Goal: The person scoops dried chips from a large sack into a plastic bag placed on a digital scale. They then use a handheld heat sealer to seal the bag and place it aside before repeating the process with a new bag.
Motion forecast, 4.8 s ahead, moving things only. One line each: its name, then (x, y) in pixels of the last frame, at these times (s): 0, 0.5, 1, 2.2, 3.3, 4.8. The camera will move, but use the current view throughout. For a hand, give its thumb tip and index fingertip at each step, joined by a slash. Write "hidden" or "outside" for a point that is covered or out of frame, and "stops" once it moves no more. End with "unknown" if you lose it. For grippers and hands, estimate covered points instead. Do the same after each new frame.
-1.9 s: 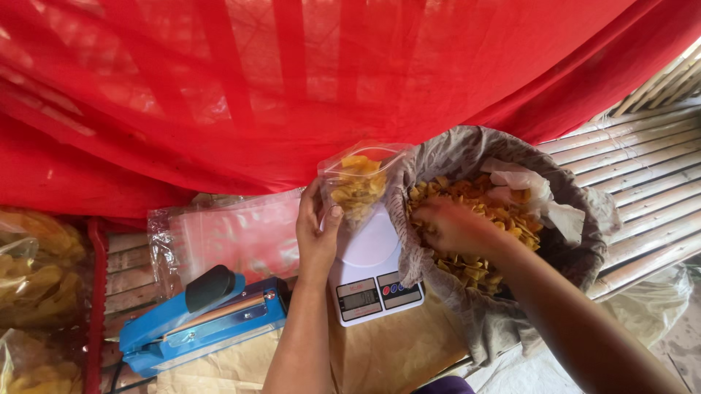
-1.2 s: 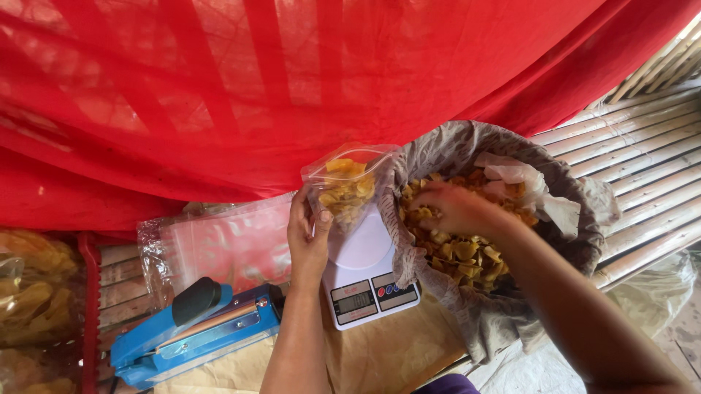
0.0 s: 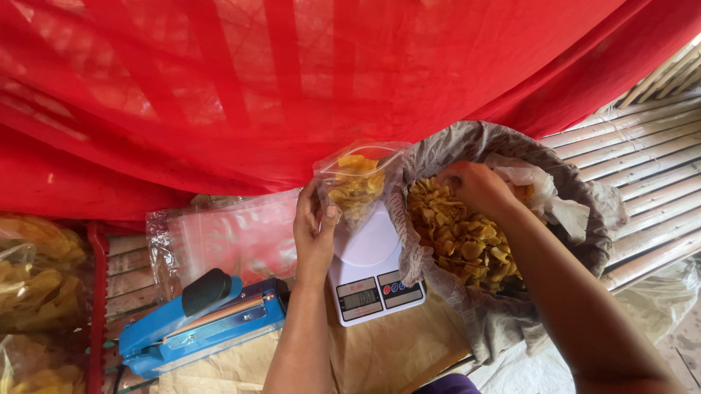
right hand: (449, 185)/(437, 182) (429, 196)/(424, 183) (384, 141)/(377, 113) (459, 199)/(454, 196) (430, 241)/(415, 224) (448, 232)/(437, 220)

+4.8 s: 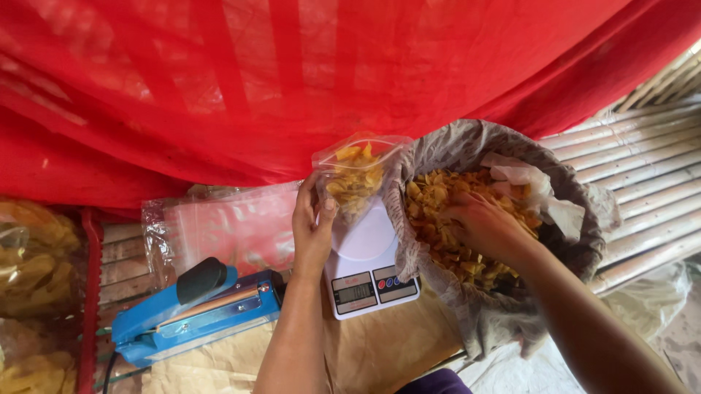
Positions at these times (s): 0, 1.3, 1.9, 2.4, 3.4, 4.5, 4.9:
right hand: (448, 230)/(438, 218) (465, 178)/(466, 164) (472, 208)/(470, 203) (477, 205)/(471, 194) (482, 196)/(478, 190) (457, 173)/(446, 153) (477, 176)/(474, 172)

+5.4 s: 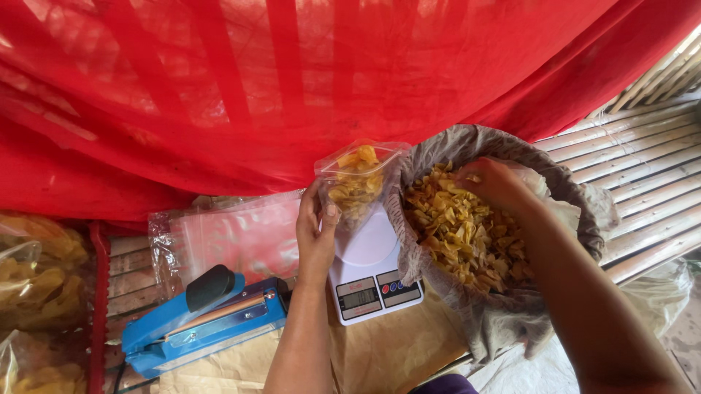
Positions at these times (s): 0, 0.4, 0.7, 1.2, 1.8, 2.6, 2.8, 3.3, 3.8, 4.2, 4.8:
left hand: (334, 205)/(318, 180) (335, 203)/(321, 179) (334, 204)/(320, 179) (332, 205)/(318, 180) (302, 198)/(311, 178) (329, 202)/(332, 185) (323, 202)/(327, 188) (321, 204)/(327, 191) (328, 207)/(330, 191) (325, 206)/(317, 182) (324, 206)/(314, 178)
right hand: (456, 186)/(457, 183) (472, 173)/(466, 172) (465, 170)/(460, 166) (365, 152)/(359, 144) (491, 261)/(526, 242) (410, 174)/(403, 157) (400, 176)/(387, 174) (394, 184)/(390, 180) (396, 179)/(391, 176) (396, 177)/(387, 169) (391, 185)/(383, 173)

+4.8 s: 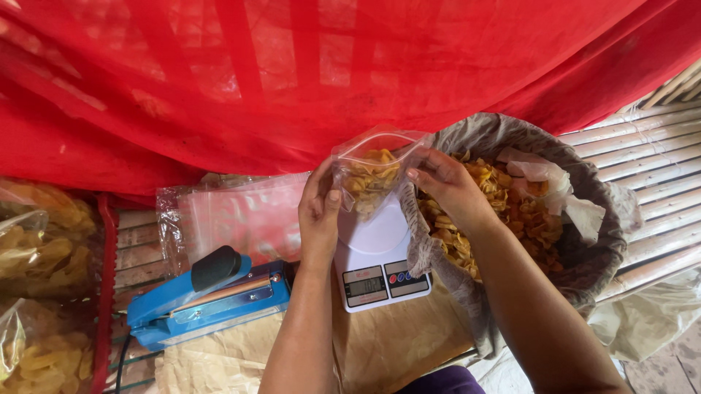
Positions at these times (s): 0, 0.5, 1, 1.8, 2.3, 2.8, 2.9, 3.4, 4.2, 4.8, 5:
clear zip bag of chips: (372, 175) (371, 177) (379, 194) (359, 178) (350, 186) (342, 184) (346, 182) (346, 183) (353, 178) (358, 179) (364, 174)
left hand: (339, 190)/(330, 160) (376, 207)/(340, 164) (389, 215)/(375, 178) (351, 149)/(345, 124) (339, 154)/(334, 140) (339, 150)/(334, 136) (338, 146)/(317, 116) (340, 149)/(286, 105) (334, 165)/(330, 158) (337, 162)/(327, 163) (338, 164)/(325, 167)
right hand: (410, 173)/(402, 160) (406, 175)/(395, 164) (416, 158)/(402, 153) (377, 125)/(371, 119) (363, 132)/(357, 131) (367, 137)/(360, 133) (366, 138)/(362, 132) (358, 143)/(356, 139) (349, 162)/(348, 156) (357, 153)/(348, 154) (371, 144)/(359, 150)

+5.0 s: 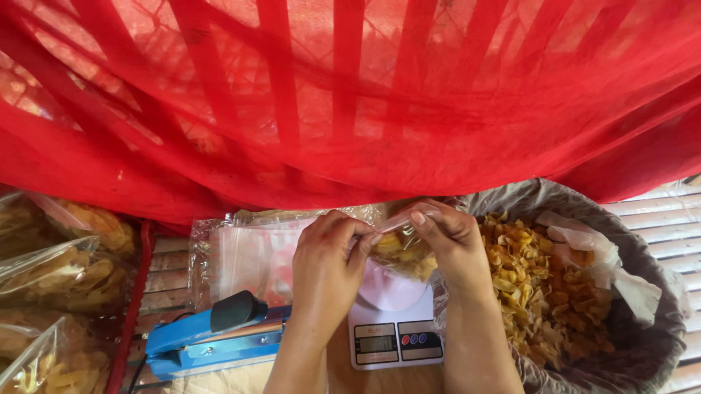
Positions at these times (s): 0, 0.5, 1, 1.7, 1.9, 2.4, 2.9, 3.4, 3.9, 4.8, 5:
clear zip bag of chips: (403, 247) (400, 267) (389, 270) (402, 257) (404, 257) (412, 256) (399, 260) (419, 257) (398, 260) (415, 227) (395, 210)
left hand: (378, 237)/(366, 237) (383, 240)/(378, 234) (369, 245)/(368, 240) (381, 241)/(376, 239) (387, 237)/(377, 238) (373, 237)/(364, 235) (379, 241)/(375, 235) (384, 236)/(372, 230) (386, 232)/(384, 230) (409, 255)/(408, 211) (403, 225)/(395, 205)
right hand: (414, 217)/(401, 220) (398, 236)/(395, 227) (386, 243)/(385, 236) (411, 233)/(408, 227) (410, 237)/(410, 228) (434, 218)/(426, 211) (405, 240)/(398, 230) (426, 225)/(422, 218) (421, 229)/(422, 221) (478, 189)/(472, 185) (458, 216)/(470, 189)

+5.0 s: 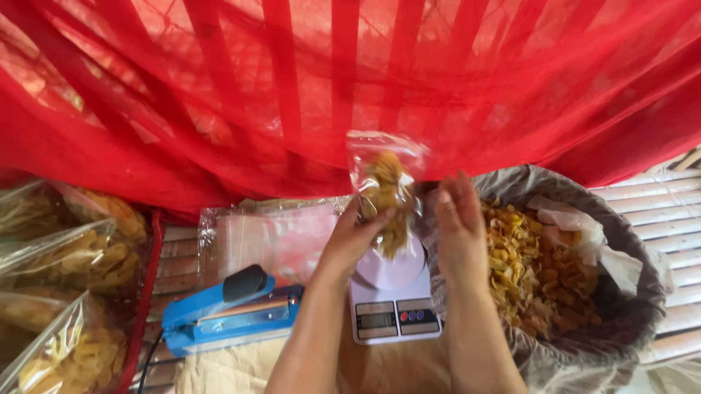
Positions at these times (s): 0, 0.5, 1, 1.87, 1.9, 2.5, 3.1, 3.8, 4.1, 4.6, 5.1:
clear zip bag of chips: (384, 197) (396, 238) (388, 264) (375, 291) (374, 292) (342, 352) (274, 360) (261, 371) (263, 370) (264, 369) (265, 377)
blue heat sealer: (233, 313) (233, 313) (233, 313) (233, 313) (233, 313) (233, 313) (233, 313) (214, 321) (218, 317) (225, 315) (224, 316)
left hand: (392, 210)/(385, 193) (379, 248)/(346, 215) (380, 266)/(373, 241) (355, 255)/(363, 254) (353, 254)/(361, 253) (293, 302)/(310, 303) (263, 348)/(255, 334) (247, 353)/(244, 333) (250, 351)/(243, 333) (254, 350)/(251, 331) (251, 360)/(250, 338)
right hand: (443, 200)/(454, 176) (412, 228)/(404, 214) (401, 236)/(398, 224) (402, 240)/(395, 238) (400, 241)/(393, 239) (359, 280)/(346, 281) (291, 263)/(281, 251) (256, 301)/(233, 289) (261, 299)/(239, 286) (264, 299)/(246, 286) (262, 304)/(248, 290)

